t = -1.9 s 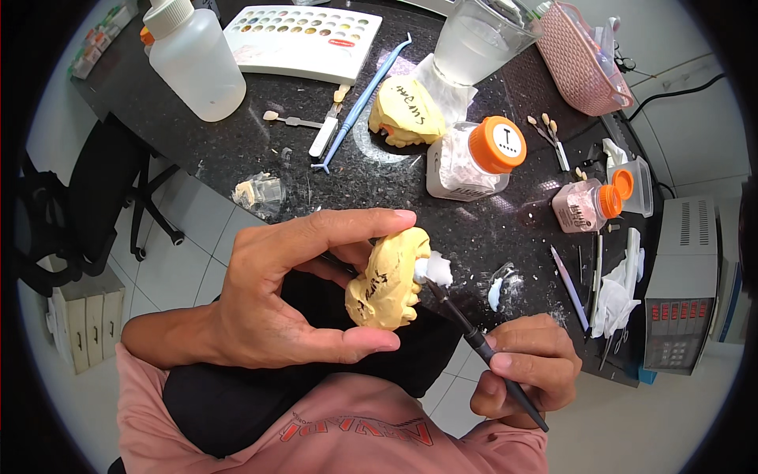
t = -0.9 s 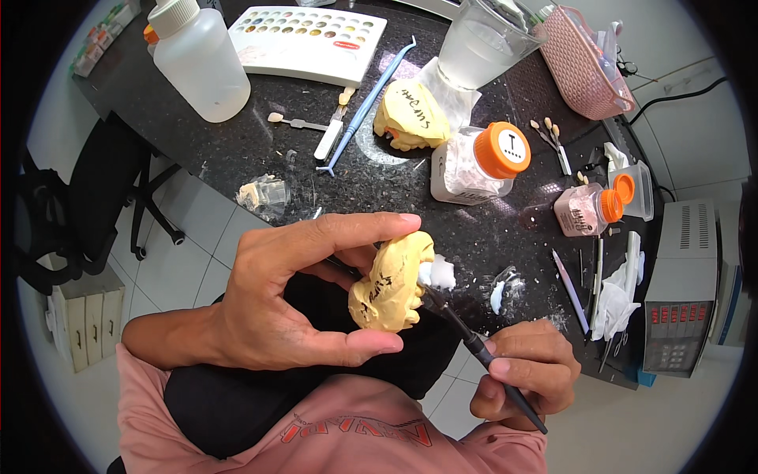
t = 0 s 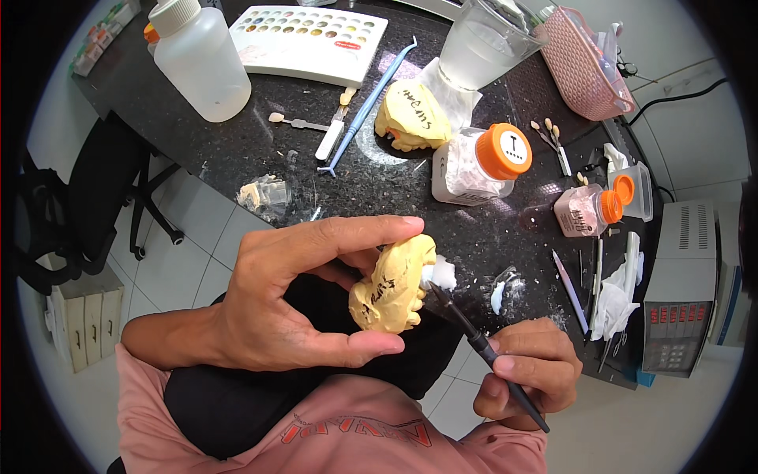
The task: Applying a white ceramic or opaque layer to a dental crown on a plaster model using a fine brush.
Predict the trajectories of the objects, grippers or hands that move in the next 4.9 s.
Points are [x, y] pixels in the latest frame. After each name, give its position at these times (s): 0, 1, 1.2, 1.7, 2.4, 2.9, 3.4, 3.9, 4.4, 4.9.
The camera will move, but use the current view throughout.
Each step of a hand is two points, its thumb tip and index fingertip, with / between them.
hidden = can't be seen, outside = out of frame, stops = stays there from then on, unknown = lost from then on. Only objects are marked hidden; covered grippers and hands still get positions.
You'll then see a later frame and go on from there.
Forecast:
yellow plaster dental model with white crown: [393, 284] [392, 283] [392, 283] [394, 285] [394, 285] [393, 286] [391, 279] [388, 282] [373, 277] [381, 276]
dark-handled fine brush: [488, 355] [482, 357] [481, 357] [487, 355] [485, 357] [483, 358] [488, 354] [483, 356] [538, 324] [534, 327]
right hand: [476, 364]/[496, 358] [464, 385]/[488, 361] [465, 385]/[490, 359] [470, 367]/[493, 357] [468, 372]/[491, 358] [468, 372]/[489, 358] [474, 363]/[495, 359] [475, 375]/[498, 363] [525, 318]/[537, 306] [516, 322]/[529, 309]

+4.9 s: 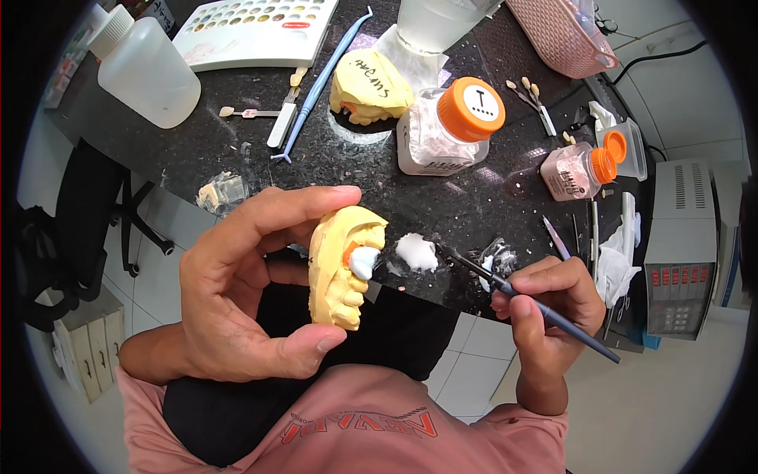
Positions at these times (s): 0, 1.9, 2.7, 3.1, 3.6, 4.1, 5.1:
yellow plaster dental model with white crown: [343, 267] [348, 279] [350, 284] [343, 275] [344, 277] [345, 281] [330, 264]
dark-handled fine brush: [528, 303] [471, 343] [477, 346] [531, 303] [528, 299] [516, 325] [442, 335]
left hand: [354, 347]/[324, 177] [351, 346]/[353, 209] [352, 348]/[357, 214] [346, 348]/[349, 204] [350, 358]/[342, 206] [347, 350]/[348, 208] [295, 283]/[354, 193]
right hand: [508, 299]/[521, 284] [455, 361]/[486, 345] [461, 365]/[492, 352] [518, 302]/[525, 282] [504, 297]/[512, 279] [501, 340]/[514, 317] [420, 359]/[461, 348]

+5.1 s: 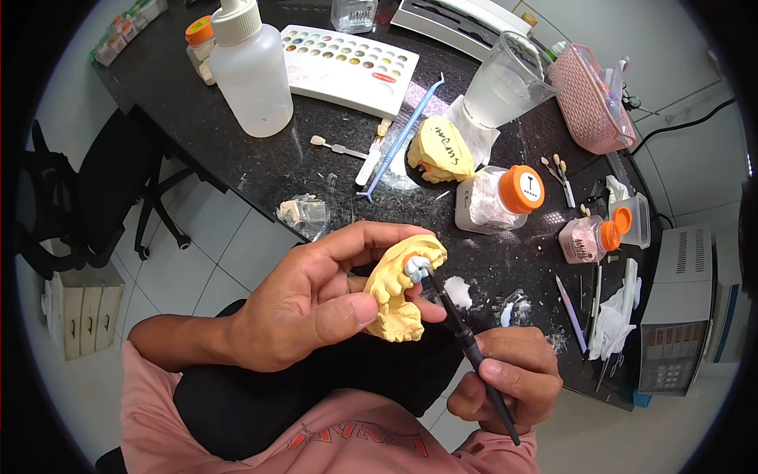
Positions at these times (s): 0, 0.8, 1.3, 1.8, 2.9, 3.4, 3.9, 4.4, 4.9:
yellow plaster dental model with white crown: [399, 288] [398, 287] [398, 288] [398, 288] [393, 287] [393, 286] [396, 282] [405, 314] [399, 312]
dark-handled fine brush: [475, 354] [475, 352] [474, 356] [472, 356] [639, 99] [540, 189] [580, 245] [553, 341] [541, 332]
left hand: [379, 297]/[419, 235] [380, 296]/[418, 235] [380, 296]/[419, 235] [380, 299]/[420, 237] [379, 310]/[419, 236] [374, 304]/[415, 234] [374, 294]/[418, 231] [395, 367]/[409, 253] [396, 372]/[394, 259]
right hand: [453, 374]/[490, 364] [452, 373]/[488, 361] [454, 372]/[486, 363] [446, 368]/[482, 359] [618, 94]/[609, 83] [536, 193]/[529, 173] [574, 239]/[573, 225] [533, 331]/[540, 317] [525, 330]/[530, 318]

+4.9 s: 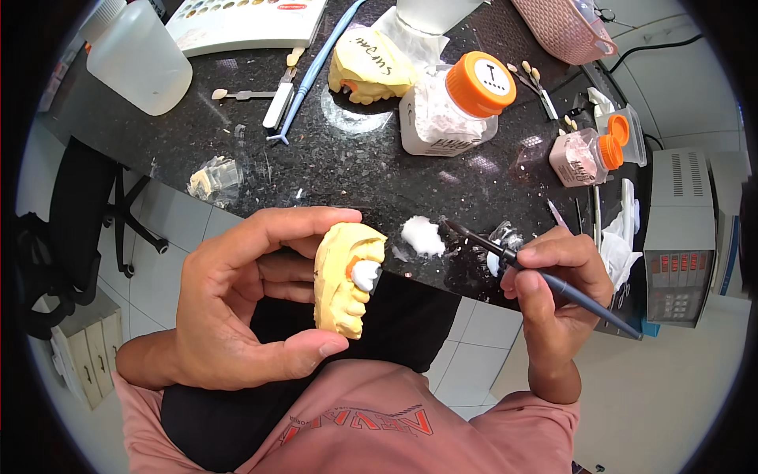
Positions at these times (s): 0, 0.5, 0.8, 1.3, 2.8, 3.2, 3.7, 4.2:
dark-handled fine brush: [542, 276] [541, 277] [542, 278] [540, 314] [483, 337] stops
left hand: [352, 360]/[336, 211] [355, 362]/[336, 210] [353, 358]/[339, 211] [353, 349]/[348, 206] [351, 348]/[357, 221] stops
right hand: [522, 274]/[526, 259] [522, 270]/[528, 258] [522, 270]/[527, 258] [516, 324]/[533, 301] [467, 345]/[496, 337] [465, 347]/[495, 338] [463, 348]/[490, 338] [470, 342]/[498, 332]

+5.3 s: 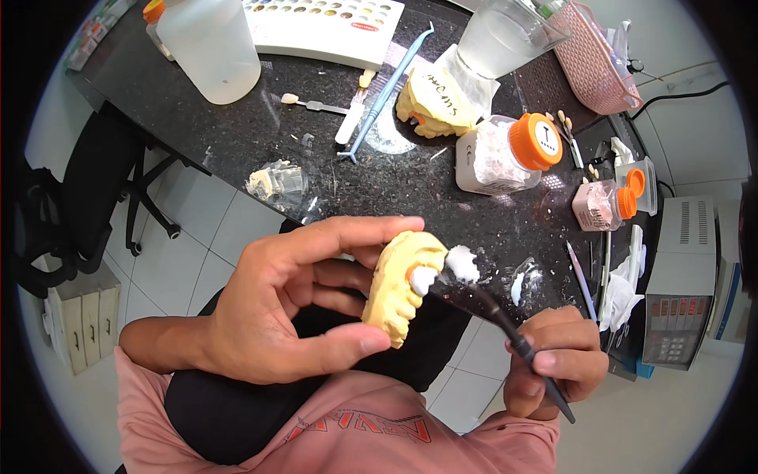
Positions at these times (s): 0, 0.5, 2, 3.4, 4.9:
dark-handled fine brush: [523, 348] [483, 348] [550, 316] [487, 351] [554, 312]
left hand: [404, 356]/[402, 216] [367, 298]/[419, 214] [391, 338]/[407, 235] [391, 322]/[417, 235] [390, 347]/[414, 243]
right hand: [506, 373]/[539, 357] [453, 360]/[491, 352] [532, 309]/[543, 298] [473, 352]/[498, 347] [551, 318]/[561, 291]

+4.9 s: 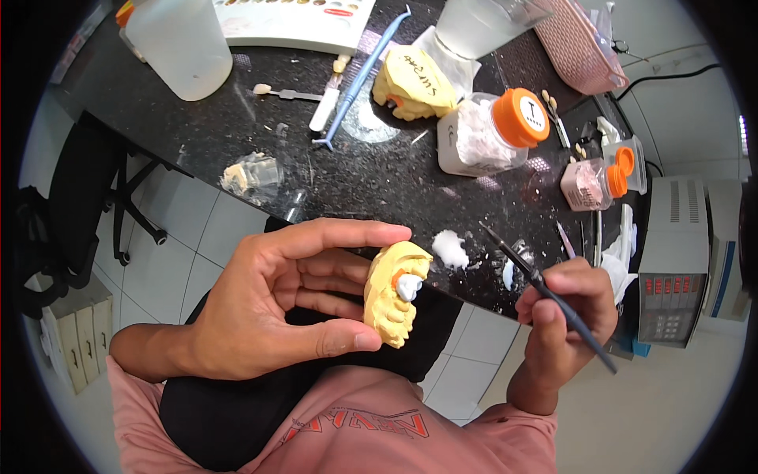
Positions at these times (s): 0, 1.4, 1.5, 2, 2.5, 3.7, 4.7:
dark-handled fine brush: [548, 295] [539, 312] [514, 330] [495, 342] stops
right hand: [546, 302]/[554, 273] [527, 320]/[543, 300] [513, 348]/[529, 327] [478, 350]/[505, 338] [475, 352]/[502, 336] [473, 356]/[499, 340] [476, 350]/[498, 339]

